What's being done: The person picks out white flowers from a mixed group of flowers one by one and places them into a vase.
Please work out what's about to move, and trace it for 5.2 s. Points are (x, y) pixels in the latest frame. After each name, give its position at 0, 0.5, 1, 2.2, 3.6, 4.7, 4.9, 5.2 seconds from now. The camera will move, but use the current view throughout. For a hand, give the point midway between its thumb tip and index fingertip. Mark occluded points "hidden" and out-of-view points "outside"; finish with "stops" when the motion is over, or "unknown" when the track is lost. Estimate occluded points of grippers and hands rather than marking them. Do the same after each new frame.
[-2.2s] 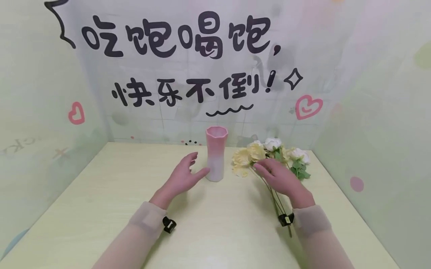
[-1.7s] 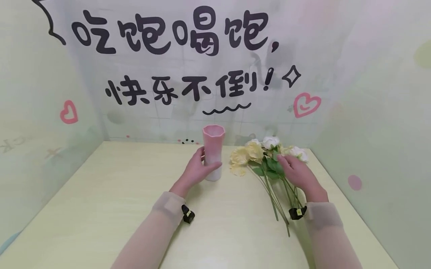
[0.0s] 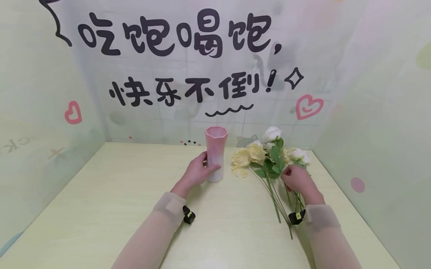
white rose with leafy stem: (277, 155) (278, 147) (278, 141) (273, 142) (268, 87) (233, 99) (229, 106) (228, 110)
right hand: (277, 176) (276, 168) (275, 162) (267, 161) (253, 112) (219, 122) (218, 128) (219, 133)

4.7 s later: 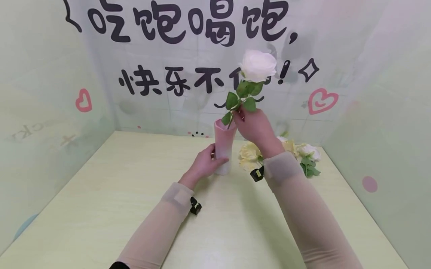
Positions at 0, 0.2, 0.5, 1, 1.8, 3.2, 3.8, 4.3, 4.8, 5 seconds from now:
white rose with leafy stem: (245, 91) (240, 98) (239, 102) (227, 114) stops
blush-white rose with leafy stem: (308, 166) (308, 166) (308, 166) (308, 166) (308, 166) (308, 166) (311, 164) (311, 162) (312, 152) (314, 146)
right hand: (229, 114) (228, 120) (229, 126) (226, 123) (262, 154) (294, 163) (302, 178) (299, 178) (301, 164) (302, 158)

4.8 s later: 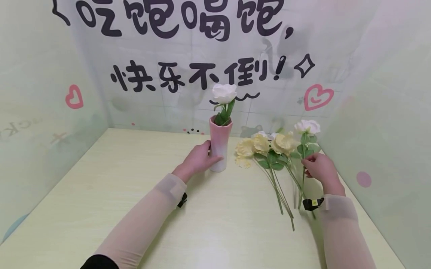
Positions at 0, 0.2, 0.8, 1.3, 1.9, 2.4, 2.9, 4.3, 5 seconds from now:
blush-white rose with leafy stem: (305, 150) (306, 143) (304, 130) (303, 125) (299, 122) (294, 117) (278, 87) (226, 85) (219, 105)
right hand: (297, 161) (298, 156) (295, 144) (295, 140) (291, 138) (282, 135) (268, 108) (222, 105) (221, 120)

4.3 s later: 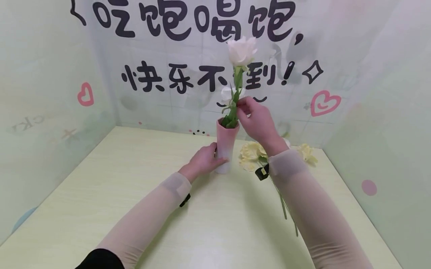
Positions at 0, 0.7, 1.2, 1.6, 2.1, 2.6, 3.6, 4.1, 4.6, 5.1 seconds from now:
blush-white rose with leafy stem: (237, 88) (230, 108) (225, 112) stops
right hand: (231, 108) (230, 122) (249, 132) (257, 149) (271, 156) (275, 169) (266, 172) (267, 176) (270, 180) (271, 176)

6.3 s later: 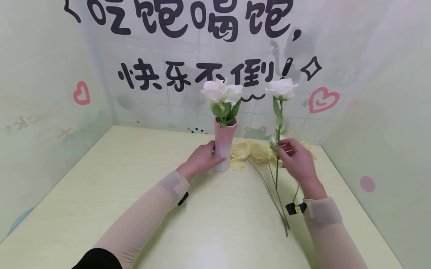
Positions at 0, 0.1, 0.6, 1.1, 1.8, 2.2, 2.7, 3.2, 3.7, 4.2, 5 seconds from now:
white rose with leafy stem: (279, 125) (280, 122) (283, 81) (287, 54) (235, 92) (229, 105) (221, 111) (227, 111) stops
right hand: (272, 146) (270, 144) (266, 112) (259, 85) (227, 116) (226, 117) (220, 124) (226, 126) (246, 140) (277, 161) (290, 170)

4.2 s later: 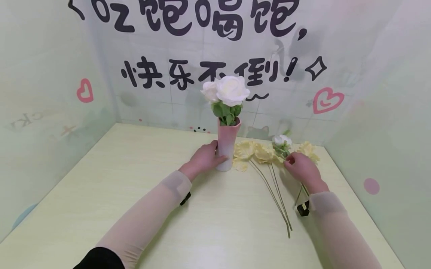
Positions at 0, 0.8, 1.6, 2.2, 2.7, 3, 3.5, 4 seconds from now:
white rose with leafy stem: (286, 153) (291, 156) (290, 139) (295, 120) (295, 114) (298, 102) (320, 68) (287, 68)
right hand: (279, 162) (293, 171) (287, 154) (287, 136) (286, 129) (284, 117) (285, 87) (260, 88)

